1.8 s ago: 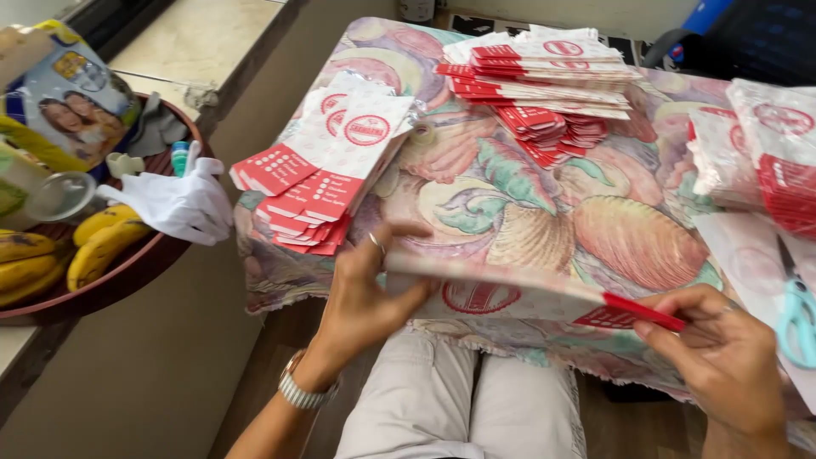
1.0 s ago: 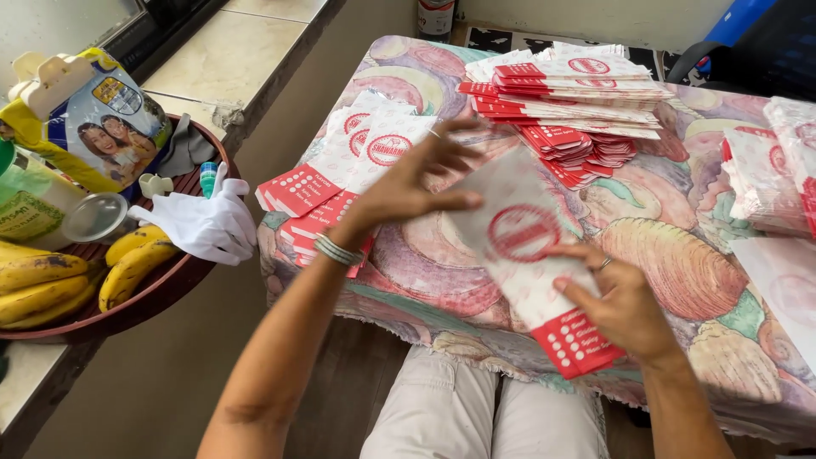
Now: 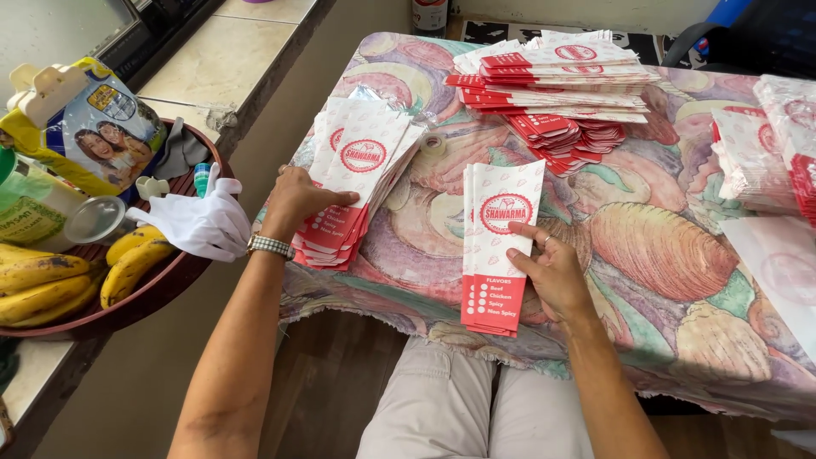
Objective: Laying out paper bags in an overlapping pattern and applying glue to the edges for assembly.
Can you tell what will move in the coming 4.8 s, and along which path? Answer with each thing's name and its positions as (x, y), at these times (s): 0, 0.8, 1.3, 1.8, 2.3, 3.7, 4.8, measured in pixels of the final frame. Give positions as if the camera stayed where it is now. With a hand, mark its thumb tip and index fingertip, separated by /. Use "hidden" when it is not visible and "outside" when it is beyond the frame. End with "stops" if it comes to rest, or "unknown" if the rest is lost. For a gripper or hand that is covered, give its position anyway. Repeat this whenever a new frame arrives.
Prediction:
small bunch of red-and-white paper bags: (500, 245) (473, 248) (470, 250) (381, 161) hidden hidden hidden
thick stack of red-and-white paper bags: (351, 181) (359, 181) (351, 171) (295, 49) (356, 173) (353, 186) (353, 186)
red-and-white shawarma paper bag: hidden hidden hidden hidden hidden (537, 220) (580, 234)
left hand: (355, 201)/(309, 183) (362, 206)/(333, 184) (362, 191)/(329, 186) (295, 33)/(277, 13) (360, 189)/(329, 173) (508, 277)/(514, 269) (564, 314)/(553, 316)
right hand: (505, 259)/(509, 230) (478, 269)/(490, 229) (475, 277)/(487, 228) (383, 191)/(414, 144) (390, 219)/(398, 188) (537, 294)/(534, 283) (574, 317)/(583, 324)

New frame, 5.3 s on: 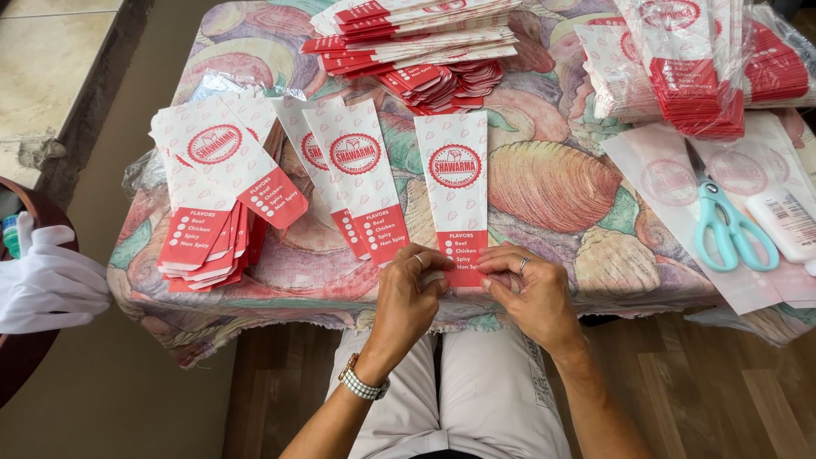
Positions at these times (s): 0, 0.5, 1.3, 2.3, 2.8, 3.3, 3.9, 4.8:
red-and-white shawarma paper bag: (456, 195) (513, 197) (595, 194) stops
red-and-white shawarma paper bag: (363, 182) (362, 180) (461, 192) (474, 194) (473, 198) (544, 195) (546, 194) (553, 194)
red-and-white shawarma paper bag: (319, 175) (319, 175) (319, 175) (319, 175) (319, 175) (319, 175) (319, 175) (500, 195)
left hand: (447, 285)/(452, 272) (396, 272)/(409, 230) (479, 288)/(485, 276) (479, 279)/(476, 272) (464, 286)/(480, 254) (542, 286)/(560, 245) (539, 264)/(552, 234) (500, 268)/(510, 238)
right hand: (480, 280)/(479, 274) (532, 278)/(520, 256) (489, 292)/(489, 277) (490, 279)/(496, 274) (541, 273)/(533, 253) (602, 273)/(610, 252) (606, 276)/(617, 254) (554, 269)/(558, 251)

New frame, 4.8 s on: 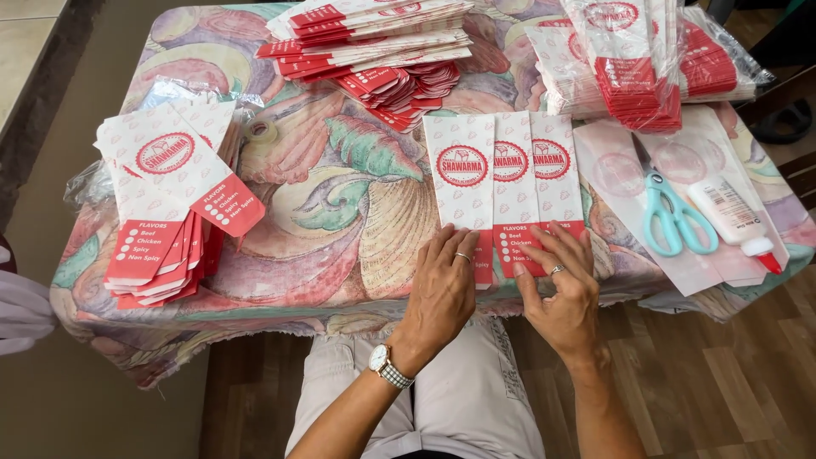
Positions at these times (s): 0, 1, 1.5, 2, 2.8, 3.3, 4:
red-and-white shawarma paper bag: (186, 172) (186, 172) (186, 172) (186, 172) (186, 172) (328, 175) (320, 204)
left hand: (465, 267)/(474, 237) (474, 275)/(469, 276) (470, 280)/(463, 280) (466, 280)/(459, 281) (337, 237)/(352, 216) (342, 239)/(299, 197) (343, 267)/(305, 218)
right hand: (517, 265)/(520, 247) (479, 273)/(488, 275) (486, 276)/(487, 279) (482, 273)/(490, 276) (487, 277)/(474, 265) stops

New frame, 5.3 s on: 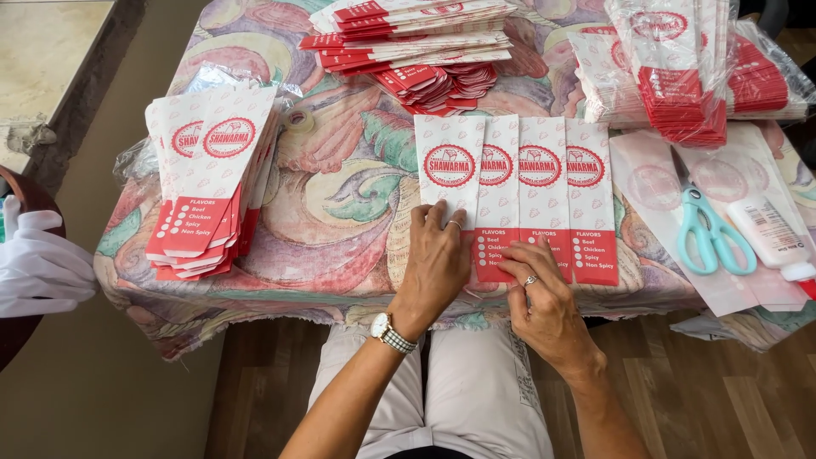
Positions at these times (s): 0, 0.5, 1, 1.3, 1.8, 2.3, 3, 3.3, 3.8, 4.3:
left hand: (468, 235)/(461, 216) (448, 288)/(447, 286) (451, 279)/(446, 282) (450, 278)/(444, 273) (457, 280)/(444, 271) (457, 282)/(445, 273) (457, 282)/(445, 273) (457, 283)/(445, 274) (446, 281)/(448, 275) (442, 280)/(449, 267)
right hand: (520, 281)/(497, 266) (465, 294)/(464, 284) (466, 280)/(470, 282) (466, 279)/(471, 278) (475, 283)/(472, 280) (475, 283)/(472, 280) (492, 284)/(484, 279) (483, 287)/(479, 290) (507, 289)/(488, 294) (670, 269)/(644, 240)

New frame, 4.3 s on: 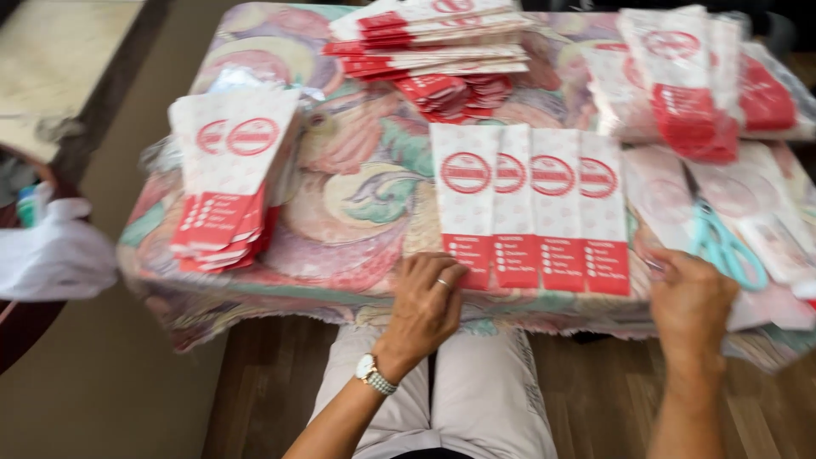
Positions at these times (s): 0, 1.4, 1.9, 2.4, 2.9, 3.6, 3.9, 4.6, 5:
red-and-white shawarma paper bag: hidden (320, 163) (417, 197) (421, 200) stops
red-and-white shawarma paper bag: hidden (276, 165) (365, 191) (370, 192) (370, 192) (371, 194) (371, 198) stops
red-and-white shawarma paper bag: hidden (247, 161) (299, 169) stops
left hand: (455, 280)/(464, 267) (315, 212)/(327, 203) (441, 275)/(431, 250) (413, 264)/(411, 243) (419, 281)/(418, 282) (388, 272)/(399, 259) (380, 281)/(394, 268) (376, 287)/(376, 278) (365, 282)/(368, 281)
right hand: (677, 281)/(652, 251) (469, 282)/(463, 269) (469, 279)/(465, 264) (451, 281)/(447, 269) (431, 282)/(434, 282) (437, 279)/(430, 272) (437, 280)/(431, 270) (395, 284)/(394, 274) (382, 283)/(387, 281)

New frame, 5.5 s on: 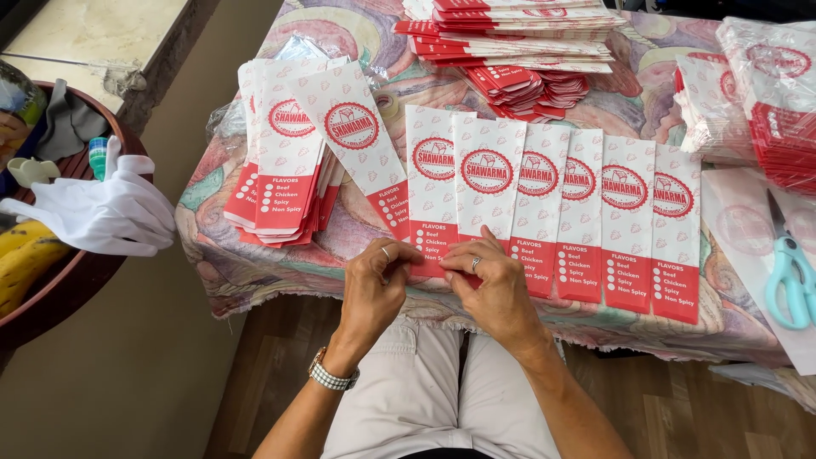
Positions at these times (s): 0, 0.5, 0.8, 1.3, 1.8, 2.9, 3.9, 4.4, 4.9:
thick stack of red-and-white paper bags: (287, 156) (287, 156) (287, 156) (287, 156) (287, 156) (288, 146) (263, 144) (232, 150) (232, 158)
red-and-white shawarma paper bag: (365, 152) (370, 148) (402, 183) (398, 181) (390, 183) stops
red-and-white shawarma paper bag: hidden hidden hidden hidden hidden hidden hidden (291, 139) (369, 166)
red-and-white shawarma paper bag: hidden hidden hidden hidden hidden hidden hidden (263, 118) (294, 135)
left hand: (409, 270)/(421, 266) (373, 209)/(360, 173) (373, 228)/(379, 214) (369, 227)/(377, 218) (372, 272)/(376, 268) (339, 196)/(239, 122) (302, 198)/(222, 131) (298, 176)/(290, 146) (374, 198)/(355, 203)
right hand: (445, 274)/(442, 268) (444, 272)/(436, 264) (441, 272)/(434, 262) (443, 272)/(437, 263) (387, 276)/(393, 271) (397, 270)/(394, 266) (398, 266)/(395, 263) (398, 264)/(388, 260) (397, 265)/(388, 258)

